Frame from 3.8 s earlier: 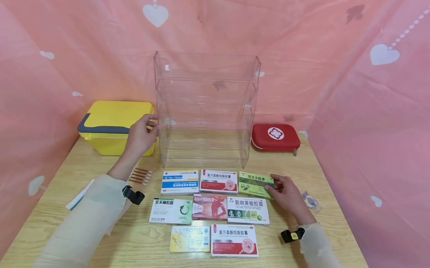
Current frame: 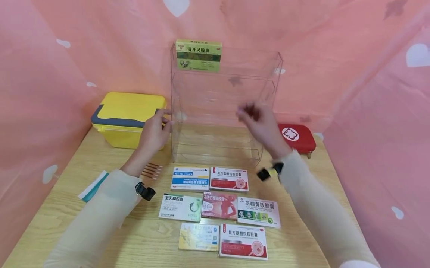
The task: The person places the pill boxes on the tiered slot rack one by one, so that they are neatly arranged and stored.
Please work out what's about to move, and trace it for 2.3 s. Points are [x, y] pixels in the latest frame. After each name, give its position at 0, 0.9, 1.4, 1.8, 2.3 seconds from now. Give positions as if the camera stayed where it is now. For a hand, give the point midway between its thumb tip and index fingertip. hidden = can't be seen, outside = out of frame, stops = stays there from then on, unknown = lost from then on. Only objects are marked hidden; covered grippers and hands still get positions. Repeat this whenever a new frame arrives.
white and red pill box: [229, 179] [230, 179] [234, 178] [236, 168] [260, 55]
right hand: [244, 111] [251, 176] [255, 178] [259, 167] [285, 55]

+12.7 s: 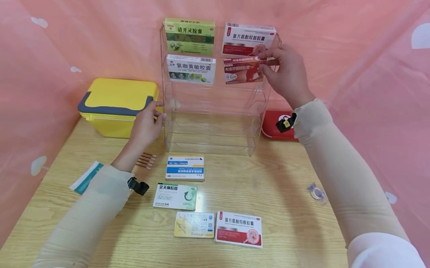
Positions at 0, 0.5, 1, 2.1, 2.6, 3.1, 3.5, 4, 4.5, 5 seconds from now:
white and red pill box: [239, 229] [239, 229] [239, 229] [240, 219] [239, 216] [241, 223] [234, 186] [211, 98] [188, 94] [188, 96]
right hand: [266, 61] [268, 61] [263, 125] [262, 218] [262, 215] [267, 223] [263, 186] [240, 98] [214, 88] [214, 92]

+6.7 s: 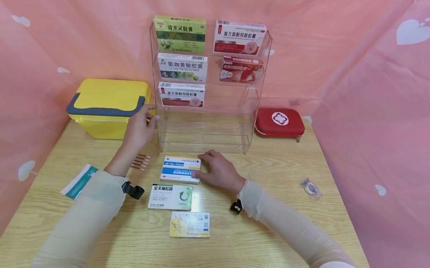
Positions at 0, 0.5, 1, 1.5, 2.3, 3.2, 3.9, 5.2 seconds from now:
blue and white pill box: [181, 170] [183, 162] [181, 167] [187, 156] [233, 80] [231, 92] [233, 97] [234, 97]
right hand: [202, 166] [203, 160] [204, 170] [211, 155] [260, 77] [256, 86] [255, 100] [211, 216]

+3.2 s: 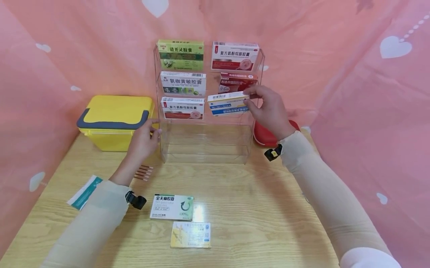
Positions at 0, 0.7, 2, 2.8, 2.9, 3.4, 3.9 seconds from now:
pale yellow and white pill box: [190, 234] [190, 234] [190, 228] [188, 195] [185, 171] [178, 123] [178, 132]
right hand: [251, 98] [250, 110] [211, 222] [210, 191] [207, 171] [198, 122] [197, 129]

